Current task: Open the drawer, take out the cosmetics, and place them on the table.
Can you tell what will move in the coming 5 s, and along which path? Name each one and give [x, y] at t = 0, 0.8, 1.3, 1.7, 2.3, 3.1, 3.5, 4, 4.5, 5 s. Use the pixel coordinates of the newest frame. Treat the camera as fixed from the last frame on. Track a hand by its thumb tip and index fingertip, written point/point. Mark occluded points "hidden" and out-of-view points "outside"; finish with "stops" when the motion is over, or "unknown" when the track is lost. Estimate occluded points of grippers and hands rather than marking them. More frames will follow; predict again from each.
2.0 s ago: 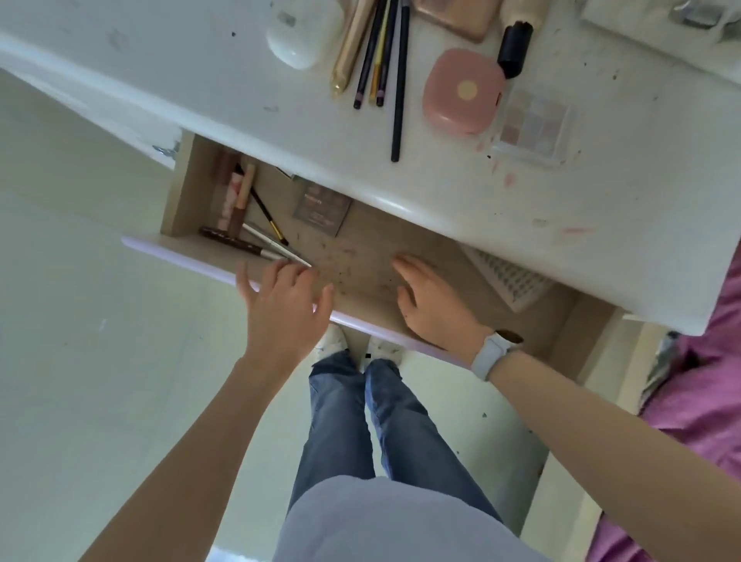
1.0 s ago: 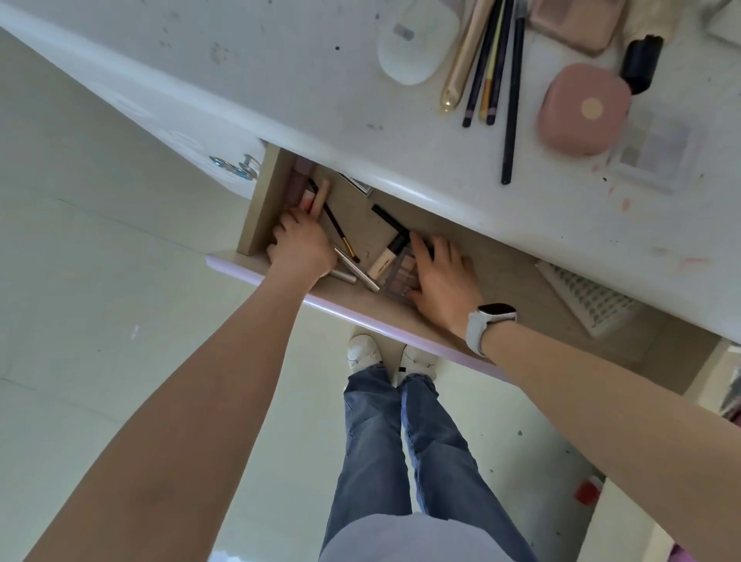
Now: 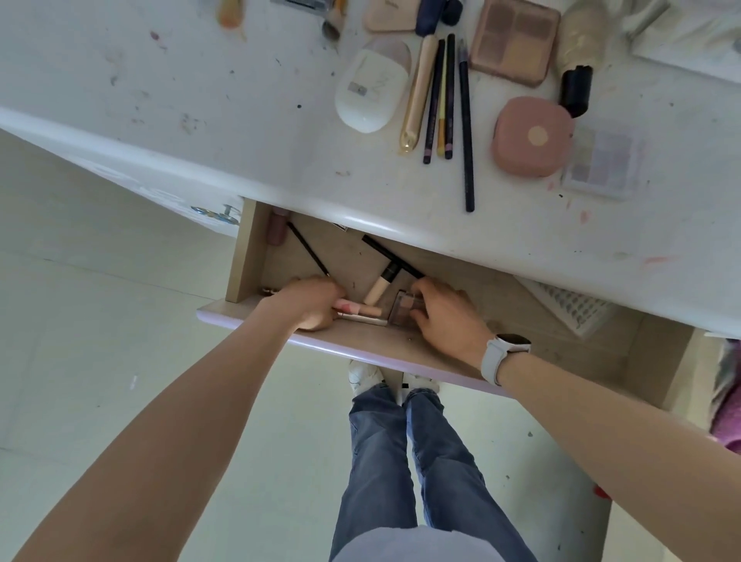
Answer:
square brown eyeshadow palette: [406, 308] [652, 244] [701, 159] [698, 159] [710, 157] [700, 157] stops
bunch of pink lip tubes and silver pen: [353, 309] [512, 245] [628, 111] [657, 107] [637, 118] [647, 121] stops
black eyeliner pen and beige concealer tube: [388, 270] [388, 270] [388, 270] [388, 270] [388, 270] [388, 270] [380, 328] [385, 355] [406, 337] [417, 329]
brown lip gloss tube and thin brush: [307, 253] [307, 253] [307, 253] [307, 253] [307, 253] [307, 253] [307, 253] [320, 298] [314, 299] [310, 296]
left hand: [334, 305]/[337, 308] [513, 273]/[529, 274] [649, 137]/[631, 144] [674, 119]/[657, 121] [635, 189]/[644, 149] [402, 354]/[391, 335] [313, 341]/[306, 321] [313, 298]/[323, 268] [314, 290]/[323, 281] [325, 301]/[322, 292]
right hand: [414, 305]/[413, 287] [668, 240]/[666, 218] [736, 155]/[738, 141] [718, 173]/[715, 143] [723, 191]/[698, 159] [510, 347]/[482, 327] [389, 319]/[381, 298] [397, 332]/[413, 341] [407, 331]/[410, 332] [414, 323]/[413, 321]

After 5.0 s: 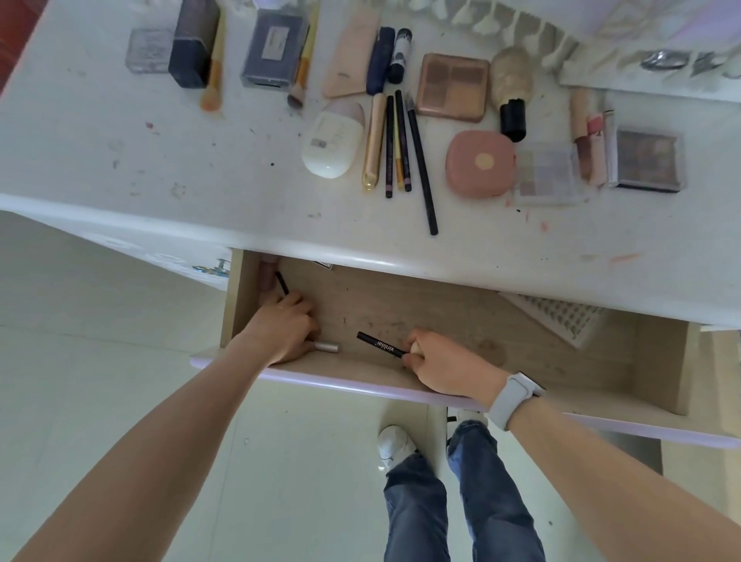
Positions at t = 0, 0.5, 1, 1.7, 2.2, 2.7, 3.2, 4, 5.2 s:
wooden drawer with lilac front: [457, 338] [457, 338] [457, 338] [457, 338] [457, 338] [457, 338] [457, 338] [457, 338] [415, 325]
black eyeliner pen and beige concealer tube: [395, 349] [406, 339] [404, 338] [333, 237] [246, 128] [242, 102] [231, 92] [229, 85] [229, 85]
brown lip gloss tube and thin brush: [303, 336] [303, 316] [320, 325] [222, 261] [180, 123] [188, 114] [197, 125] [182, 114] [182, 114]
clear tray of false eyelashes: [559, 317] [559, 317] [559, 317] [559, 317] [559, 317] [559, 317] [559, 317] [559, 317] [495, 324]
left hand: [318, 339]/[316, 331] [266, 331]/[292, 320] [281, 330]/[303, 329] [226, 252]/[222, 274] [165, 126]/[175, 116] [167, 104]/[164, 99] [187, 130]/[172, 100] [331, 358]/[344, 344] [441, 370]/[436, 377]
right hand: [403, 350]/[404, 348] [413, 342]/[414, 340] [408, 340]/[408, 341] [314, 227]/[302, 215] [224, 109]/[227, 97] [220, 74]/[246, 66] [220, 130]/[220, 95] [412, 363]/[399, 349] [521, 347]/[538, 287]

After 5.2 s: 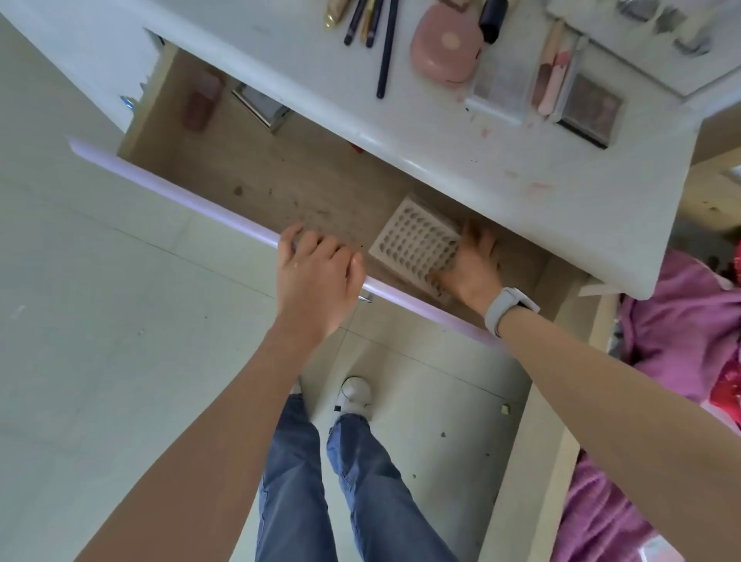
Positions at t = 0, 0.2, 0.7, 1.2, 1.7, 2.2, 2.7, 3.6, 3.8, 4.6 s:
clear tray of false eyelashes: [417, 246] [406, 249] [375, 147] [338, 160] [339, 162] [351, 167] [353, 168] outside outside outside
square silver compact: [262, 105] [262, 105] [262, 105] [259, 122] [272, 200] [273, 200] [272, 198] outside outside outside
left hand: [347, 247]/[342, 261] [349, 248]/[347, 259] [256, 184]/[253, 162] [261, 176]/[272, 132] [285, 199]/[283, 152] [263, 198]/[279, 170] [262, 187]/[277, 167] outside outside outside
right hand: [433, 271]/[467, 222] [433, 256]/[444, 225] [417, 172]/[428, 159] [377, 168]/[389, 160] [381, 171]/[390, 157] [391, 175]/[399, 163] [392, 175]/[399, 165] outside outside outside

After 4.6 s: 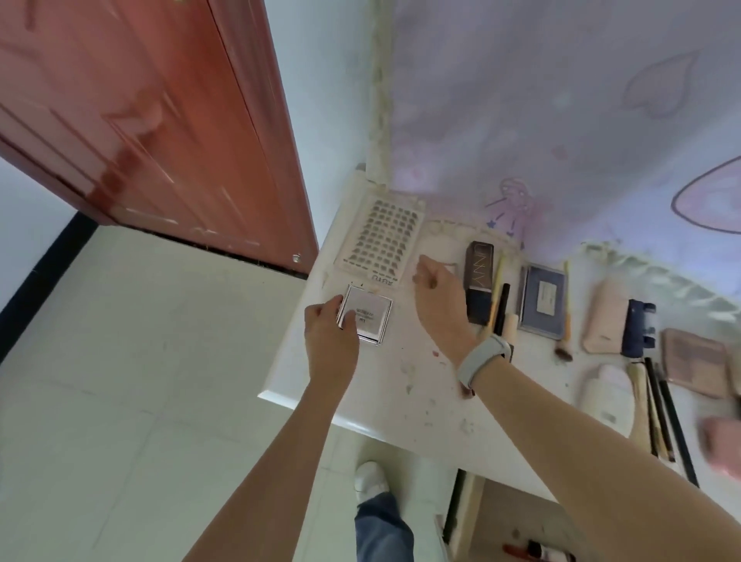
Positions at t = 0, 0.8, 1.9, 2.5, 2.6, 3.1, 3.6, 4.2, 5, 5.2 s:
wooden drawer with lilac front: [527, 527] [527, 527] outside outside stops
square silver compact: [365, 313] [385, 312] stops
red pencil and small white tube: [542, 553] [542, 553] [561, 557] outside [602, 556] outside [638, 535] [453, 364] [433, 349] [437, 346]
frosted dusty-pink lip tint: [488, 479] [488, 479] [488, 479] [495, 474] [494, 476] [535, 521] [565, 549] [415, 372] [411, 344] [410, 336]
left hand: [347, 310]/[344, 295] [502, 526]/[492, 493] outside/[504, 553] [508, 521]/[490, 481] [497, 516]/[483, 482] [527, 527]/[509, 527] [589, 542]/[547, 546] [424, 373]/[411, 394] [418, 399]/[411, 356] [413, 389]/[408, 351]
right hand: [424, 273]/[422, 252] [583, 546]/[558, 532] outside outside outside outside [643, 558]/[632, 534] [458, 369]/[456, 352] [436, 352]/[448, 343] [443, 351]/[452, 344]

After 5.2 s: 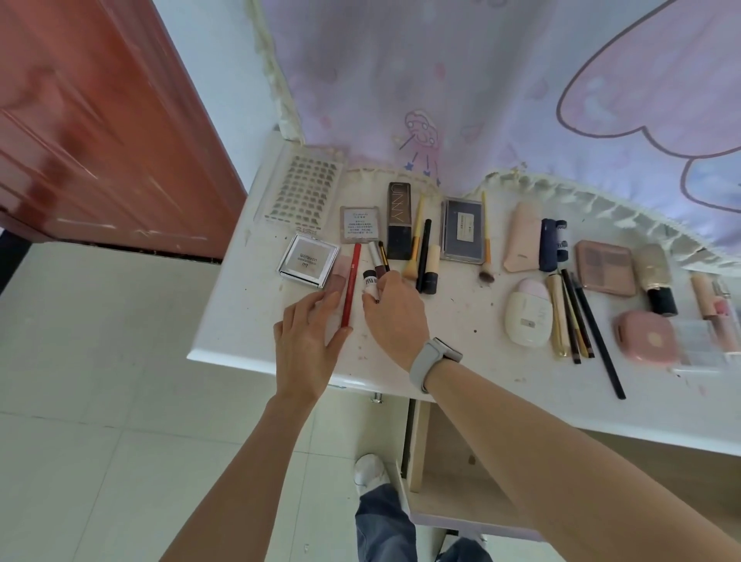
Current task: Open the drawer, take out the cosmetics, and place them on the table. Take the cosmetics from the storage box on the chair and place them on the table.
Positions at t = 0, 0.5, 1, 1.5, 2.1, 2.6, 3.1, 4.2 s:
wooden drawer with lilac front: [567, 481] [567, 481] [567, 481] [597, 479] [621, 447] [628, 439] [711, 502] hidden
left hand: [348, 331]/[337, 294] [363, 347]/[343, 309] [570, 539]/[548, 505] [532, 532]/[540, 523] [546, 452]/[540, 388] [546, 441]/[543, 395] [574, 472]/[545, 424] unknown
right hand: [368, 287]/[379, 280] [415, 326]/[403, 313] [655, 557]/[631, 537] [721, 561]/[719, 547] [715, 482]/outside [709, 469]/outside [710, 461]/[674, 430] unknown

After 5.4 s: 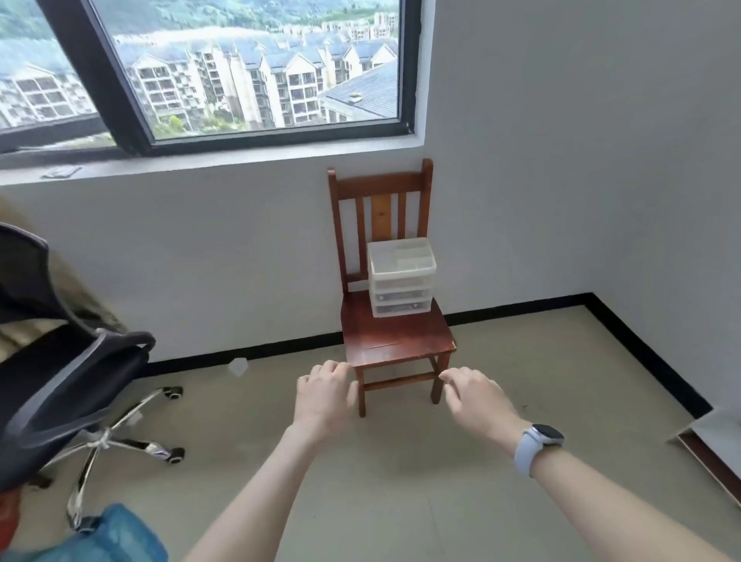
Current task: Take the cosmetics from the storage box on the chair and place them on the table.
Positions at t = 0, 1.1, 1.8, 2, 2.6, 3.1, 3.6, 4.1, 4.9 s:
round white jar and pink blush compacts: hidden hidden [410, 263] [410, 263] [411, 282] [400, 286] [406, 279] [407, 286] [421, 270]
left hand: [354, 376]/[352, 362] [381, 293]/[379, 278] [389, 307]/[393, 303] [386, 316]/[394, 309] [389, 319]/[393, 313] [392, 316]/[395, 313] [394, 316]/[395, 313] [393, 317]/[394, 313] [384, 289]/[385, 276]
right hand: [449, 380]/[439, 371] [409, 291]/[405, 287] [418, 306]/[413, 305] [426, 302]/[420, 301] [421, 301]/[422, 294] [404, 307]/[402, 297] [411, 302]/[410, 294] [407, 309]/[414, 298] [427, 298]/[426, 288]

